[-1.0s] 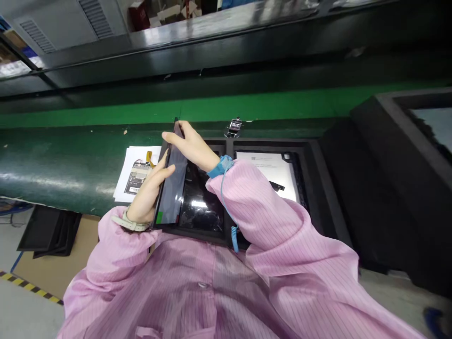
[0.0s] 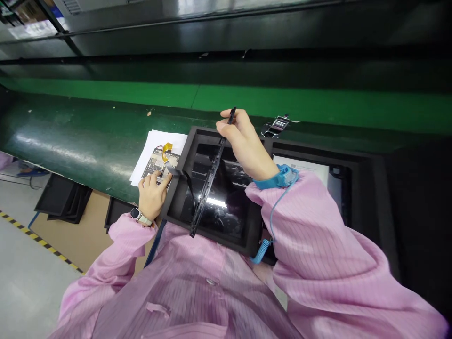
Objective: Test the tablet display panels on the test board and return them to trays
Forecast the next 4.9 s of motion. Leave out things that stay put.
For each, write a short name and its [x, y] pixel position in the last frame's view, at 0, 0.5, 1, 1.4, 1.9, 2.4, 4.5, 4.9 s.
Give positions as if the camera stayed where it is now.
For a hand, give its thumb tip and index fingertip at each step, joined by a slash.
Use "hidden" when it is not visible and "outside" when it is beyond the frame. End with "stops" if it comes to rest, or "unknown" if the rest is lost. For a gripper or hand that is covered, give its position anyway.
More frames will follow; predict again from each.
tablet display panel with flex cables: [210, 179] [220, 185] [218, 181] [211, 182] [211, 181] [211, 182] hidden [224, 74]
left hand: [164, 185]/[171, 175] [163, 184]/[168, 171] [174, 163]/[178, 150] [178, 161]/[176, 168] [180, 162]/[179, 169] [171, 151]/[172, 156] unknown
right hand: [216, 126]/[221, 118] [235, 133]/[236, 128] [244, 155]/[243, 147] [240, 158]/[240, 148] [182, 169]/[182, 175] [186, 161]/[187, 169] [279, 147]/[272, 141] [245, 163]/[244, 153]

